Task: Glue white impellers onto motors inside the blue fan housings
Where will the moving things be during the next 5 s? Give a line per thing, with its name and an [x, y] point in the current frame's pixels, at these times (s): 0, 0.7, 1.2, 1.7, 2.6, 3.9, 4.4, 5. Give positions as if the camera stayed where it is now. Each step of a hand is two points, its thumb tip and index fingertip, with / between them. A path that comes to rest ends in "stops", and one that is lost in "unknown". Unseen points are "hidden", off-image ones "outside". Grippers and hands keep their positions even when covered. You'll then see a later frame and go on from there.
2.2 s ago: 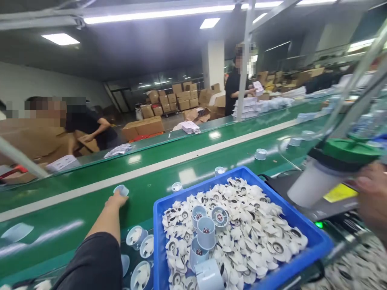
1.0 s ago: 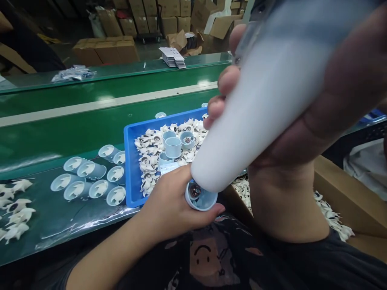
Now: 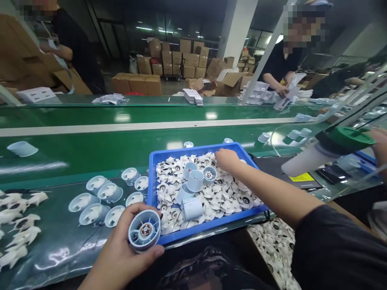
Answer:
white glue dispenser with green cap: [323, 151] [323, 151] [323, 151] [323, 151] outside [313, 149] stops
light blue fan housing: [145, 230] [166, 221] [144, 160] [175, 148] stops
light blue fan housing: [190, 169] [190, 169] [190, 169] [190, 169] [180, 200] [177, 222] [160, 225] [159, 235]
white plastic impeller: hidden [165, 224] [145, 161] [175, 147] stops
left hand: [162, 237]/[148, 213] [176, 217]/[178, 205] [154, 165]/[143, 152] [181, 167]/[188, 158] [188, 202]/[187, 177] [194, 232]/[184, 201] [177, 233]/[169, 206] [174, 246]/[168, 212]

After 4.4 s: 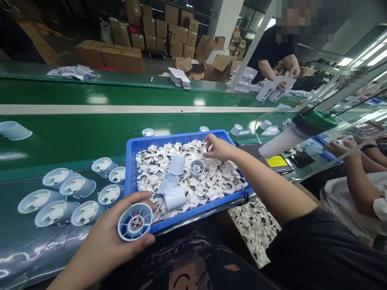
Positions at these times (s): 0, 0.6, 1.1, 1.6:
light blue fan housing: [135, 222] [133, 232] [124, 225] [152, 221]
left hand: [155, 228]/[147, 199] [151, 242]/[146, 206] [144, 228]/[133, 203] [156, 218]/[159, 202]
right hand: [203, 155]/[202, 148] [203, 156]/[205, 153] [198, 152]/[200, 148] [162, 219]/[152, 213]

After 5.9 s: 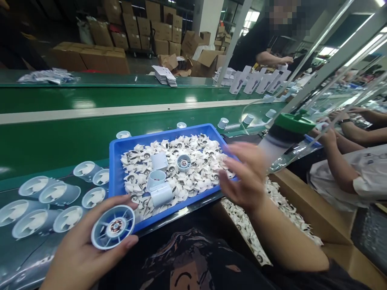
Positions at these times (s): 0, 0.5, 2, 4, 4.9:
light blue fan housing: [113, 228] [105, 231] [132, 135] stops
light blue fan housing: [184, 163] [184, 163] [184, 163] [125, 209] [138, 226]
white plastic impeller: hidden [202, 151] hidden [90, 143] [90, 143]
left hand: [135, 229]/[126, 203] [126, 233]/[113, 208] [137, 131]/[129, 121] [147, 211]/[133, 194] [149, 220]/[147, 209]
right hand: [219, 152]/[215, 142] [198, 153]/[198, 152] [244, 178]/[240, 176] unknown

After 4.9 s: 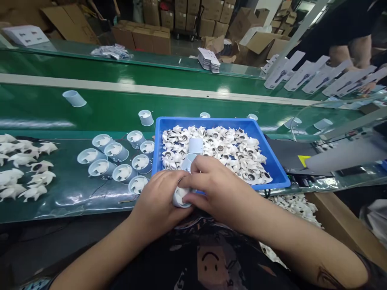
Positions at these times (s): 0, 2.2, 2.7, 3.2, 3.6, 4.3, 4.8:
white glue dispenser with green cap: [351, 155] hidden hidden [358, 149] stops
light blue fan housing: [182, 196] [130, 100] stops
light blue fan housing: [189, 162] [235, 195] [237, 203] [174, 183] [144, 190] [178, 187] [192, 189]
white plastic impeller: hidden hidden hidden hidden hidden [208, 173] [194, 191]
left hand: [192, 193]/[190, 184] [255, 209]/[250, 187] [256, 225]/[252, 185] [184, 191]/[183, 166] [153, 196]/[154, 173] [183, 199]/[180, 168] [197, 196]/[198, 176]

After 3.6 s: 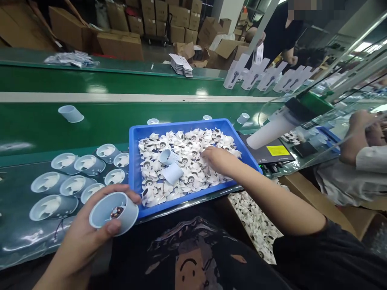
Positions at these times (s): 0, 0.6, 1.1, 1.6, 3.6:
white glue dispenser with green cap: [284, 121] [284, 121] [284, 121] [284, 121] [296, 133]
light blue fan housing: [114, 213] [156, 200] [168, 200] [168, 207] [14, 100]
light blue fan housing: hidden hidden outside outside [54, 152]
white plastic impeller: hidden [183, 181] [171, 202] [171, 206] hidden
left hand: [124, 219]/[127, 191] [162, 212]/[157, 180] [175, 206]/[175, 186] [177, 207]/[175, 186] [35, 152]/[53, 130]
right hand: [203, 165]/[201, 162] [189, 183]/[178, 181] [171, 206]/[169, 197] [164, 212]/[164, 203] [320, 117]/[285, 114]

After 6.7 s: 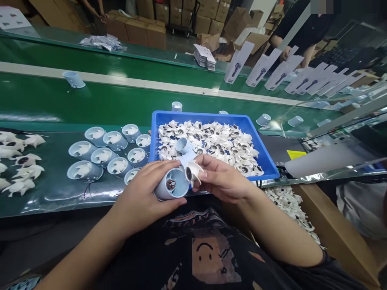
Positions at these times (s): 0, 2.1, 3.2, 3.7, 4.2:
white glue dispenser with green cap: [333, 155] [362, 154] [350, 120] [349, 148] [321, 123]
light blue fan housing: [172, 184] [173, 110] stops
light blue fan housing: [184, 146] hidden [235, 192] [186, 163] [185, 167]
white plastic impeller: [193, 173] [173, 107] stops
right hand: [198, 176]/[194, 171] outside/[319, 127] outside/[287, 119] [327, 146]/[350, 136] [249, 166]/[246, 167]

